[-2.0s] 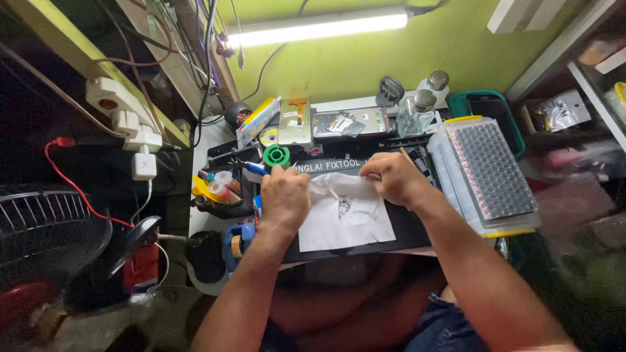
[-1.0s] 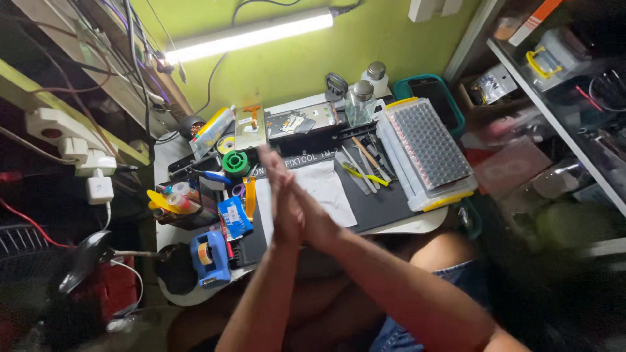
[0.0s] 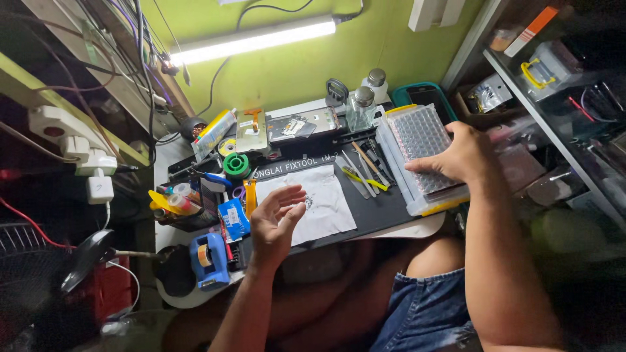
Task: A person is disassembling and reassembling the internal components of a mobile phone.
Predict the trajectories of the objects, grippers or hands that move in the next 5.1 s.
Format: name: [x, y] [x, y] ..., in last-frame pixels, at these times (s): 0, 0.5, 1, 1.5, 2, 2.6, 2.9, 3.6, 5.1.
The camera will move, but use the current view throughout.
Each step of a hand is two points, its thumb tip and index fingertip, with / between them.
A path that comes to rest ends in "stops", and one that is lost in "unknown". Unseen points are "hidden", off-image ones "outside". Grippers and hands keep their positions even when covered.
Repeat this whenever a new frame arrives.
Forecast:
white tissue: [313, 203] [313, 203] [313, 203] [313, 203] [303, 205] [315, 202] [319, 205] [306, 193] [281, 182]
bubble wrap pouch: [426, 147] [381, 151] [420, 152] [410, 152] stops
left hand: [302, 203]/[299, 185] [278, 194]/[280, 185] [282, 244]/[269, 222] [275, 234]/[269, 217] [275, 222]/[272, 207] [311, 210]/[299, 184] [286, 202]/[282, 186] [291, 184]/[290, 174] [284, 182]/[283, 175]
right hand: [414, 165]/[446, 132] [376, 168]/[379, 148] [401, 153]/[435, 140] [388, 151]/[402, 136] [346, 194]/[344, 186] [320, 190]/[331, 184] [321, 189]/[321, 190] [318, 188]/[302, 173] [286, 182]/[281, 174]

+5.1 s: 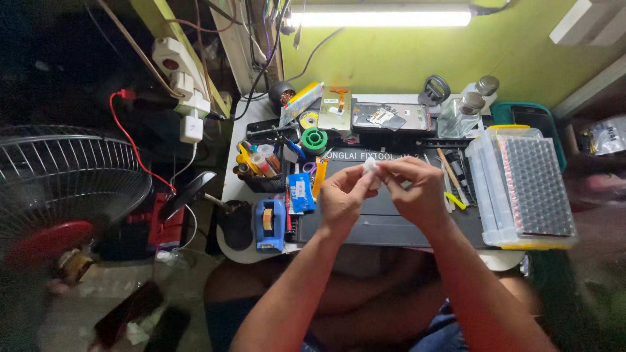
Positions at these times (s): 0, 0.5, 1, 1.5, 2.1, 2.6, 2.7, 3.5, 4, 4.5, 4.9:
white tissue: [372, 171] [366, 175] [364, 179] hidden hidden [267, 196] stops
bubble wrap pouch: [536, 186] [536, 186] [536, 186] [536, 186] [536, 186] [536, 186] [536, 186] [541, 179] [512, 158] [338, 171] [340, 170]
left hand: [374, 172]/[372, 165] [367, 174]/[356, 163] [356, 171]/[357, 167] [363, 181]/[367, 177] [364, 193]/[367, 186] [395, 187]/[387, 163] [403, 184]/[390, 162] [356, 116]/[352, 119] [386, 146]/[380, 130] [310, 148]/[308, 128] [306, 146]/[311, 133]
right hand: [378, 173]/[376, 164] [368, 186]/[368, 160] [365, 184]/[355, 167] [266, 196]/[263, 201] [270, 211]/[272, 212] [480, 157]/[481, 140] [494, 162]/[497, 145] [505, 198]/[562, 181] [480, 194]/[539, 146] [394, 176]/[389, 166] [385, 196]/[381, 188]

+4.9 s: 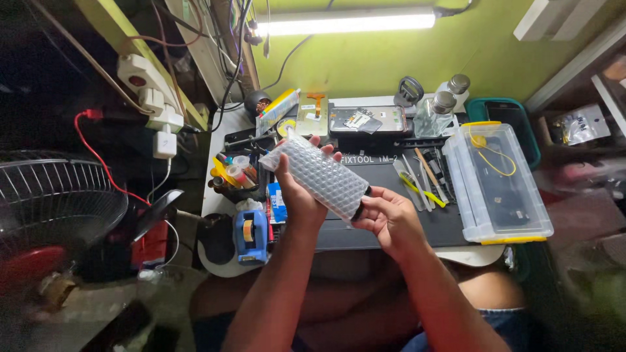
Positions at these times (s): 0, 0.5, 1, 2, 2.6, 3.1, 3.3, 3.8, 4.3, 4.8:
bubble wrap pouch: [317, 176] [313, 173] [307, 160] [321, 159] [321, 172] [326, 174] [324, 171] [313, 160] [300, 160] [314, 156]
black phone with red frame: [361, 204] [365, 203] [386, 209] [403, 172] [411, 163] [411, 163] [410, 164] [411, 165] [405, 179] [384, 228]
left hand: [282, 154]/[287, 140] [275, 153]/[280, 141] [270, 136]/[280, 125] [291, 127]/[323, 125] [311, 150]/[295, 136] [333, 175]/[301, 138] [330, 170]/[298, 134] [322, 160]/[284, 127] [306, 152]/[266, 123] [328, 146]/[285, 119]
right hand: [365, 198]/[361, 191] [391, 201]/[380, 191] [409, 216]/[398, 202] [413, 183]/[415, 168] [418, 172]/[421, 160] [418, 171]/[421, 162] [418, 174]/[421, 163] [417, 183]/[423, 167] [415, 188]/[415, 177] [395, 223]/[387, 214]

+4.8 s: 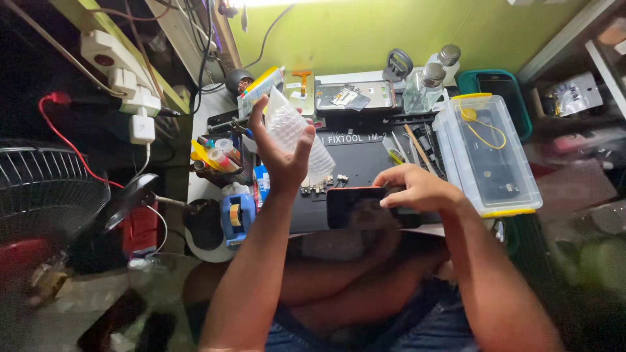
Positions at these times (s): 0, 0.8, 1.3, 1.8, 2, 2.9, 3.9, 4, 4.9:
bubble wrap pouch: [296, 137] [304, 133] [336, 156] [503, 78] [512, 119] [502, 154] stops
black phone with red frame: [372, 208] [360, 205] [362, 208] [362, 208] [362, 208] [362, 208] [347, 198] [347, 199] [371, 147]
left hand: [310, 125]/[263, 97] [269, 103]/[310, 101] [309, 128]/[338, 124] [289, 144]/[287, 128] [289, 144]/[289, 130] [312, 182]/[318, 165] [317, 195]/[314, 168] [316, 195]/[314, 168] [335, 184]/[333, 164]
right hand: [384, 203]/[375, 195] [365, 233]/[367, 184] [366, 173]/[357, 144] [536, 95]/[544, 87] [560, 146]/[548, 125] [361, 185]/[360, 175] [360, 226]/[349, 183] [364, 227]/[352, 184] [376, 155]/[364, 132]

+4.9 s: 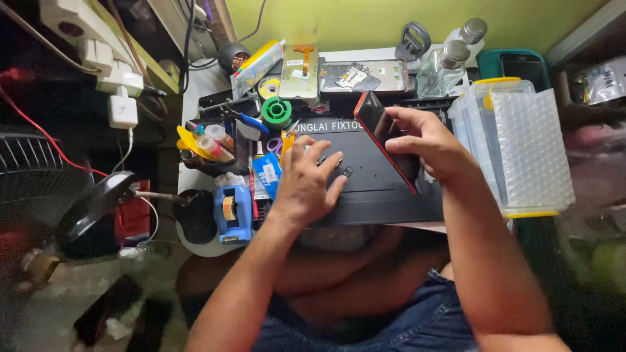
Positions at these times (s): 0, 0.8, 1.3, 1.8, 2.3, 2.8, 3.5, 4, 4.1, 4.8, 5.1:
black phone with red frame: [387, 142] [406, 140] [405, 139] [406, 137] [405, 142] [386, 193] [374, 197] stops
phone circuit board: hidden [312, 155] [312, 155] [312, 155] [312, 155] [312, 155] [312, 155] [312, 155] [312, 155] [302, 141] [323, 143]
small camera module: [341, 168] [341, 168] [341, 168] [341, 168] [341, 168] [341, 168] [341, 168] [341, 168] [341, 168] [339, 132] [355, 130]
black SIM tray: [347, 171] [345, 172] hidden hidden hidden [324, 166] [324, 166] [324, 166] [324, 166] [324, 166] hidden
left hand: [341, 177]/[339, 154] [400, 212]/[396, 172] [372, 200]/[351, 156] [370, 201]/[346, 157] [370, 206]/[344, 160] [317, 151]/[317, 142] [308, 166]/[299, 132] [307, 165]/[298, 129] [306, 165]/[299, 128] [305, 149]/[300, 121] [320, 147]/[312, 134]
right hand: [388, 146]/[375, 119] [408, 126]/[394, 121] [410, 124]/[397, 125] [414, 120]/[403, 119] [406, 128]/[398, 123] [369, 197]/[366, 174] [370, 218]/[367, 178] [352, 180]/[354, 164] [336, 163]/[337, 153] [336, 130]/[332, 136] [349, 136]/[345, 141]

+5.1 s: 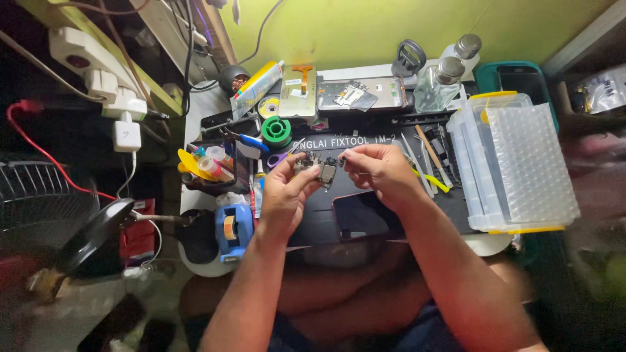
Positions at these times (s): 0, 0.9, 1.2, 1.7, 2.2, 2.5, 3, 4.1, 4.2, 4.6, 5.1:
phone circuit board: [315, 169] [317, 174] [318, 175] [329, 171] [321, 165] [325, 170] [328, 170] [330, 179] stops
small camera module: [342, 159] [345, 162] [346, 162] [344, 159] [349, 169] [339, 178] [337, 174] stops
left hand: [317, 167]/[310, 154] [319, 178]/[309, 170] [322, 182]/[311, 168] [335, 182]/[325, 166] [324, 177]/[331, 178] [321, 182]/[329, 177] [327, 181]/[313, 160] [324, 177]/[306, 168] [325, 177]/[306, 168] [331, 177]/[310, 165] [339, 176]/[311, 165]
right hand: [346, 155]/[342, 160] [348, 156]/[345, 161] [348, 155]/[346, 160] [350, 151]/[346, 157] [352, 169]/[350, 157] [346, 182]/[345, 170] [343, 180]/[347, 161] [350, 176]/[353, 152] stops

